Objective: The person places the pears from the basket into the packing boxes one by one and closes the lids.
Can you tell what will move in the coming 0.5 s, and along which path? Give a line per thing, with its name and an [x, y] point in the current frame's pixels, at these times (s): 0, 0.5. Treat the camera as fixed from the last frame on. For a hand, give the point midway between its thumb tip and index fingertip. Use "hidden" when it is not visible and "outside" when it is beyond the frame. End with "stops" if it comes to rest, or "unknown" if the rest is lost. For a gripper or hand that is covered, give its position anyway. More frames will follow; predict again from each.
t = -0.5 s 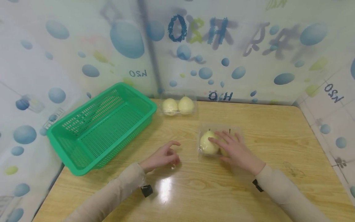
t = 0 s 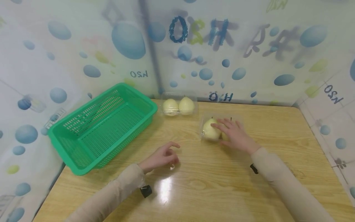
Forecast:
clear plastic box with two pears: [222, 129] [221, 120]
right hand: [213, 134] [212, 123]

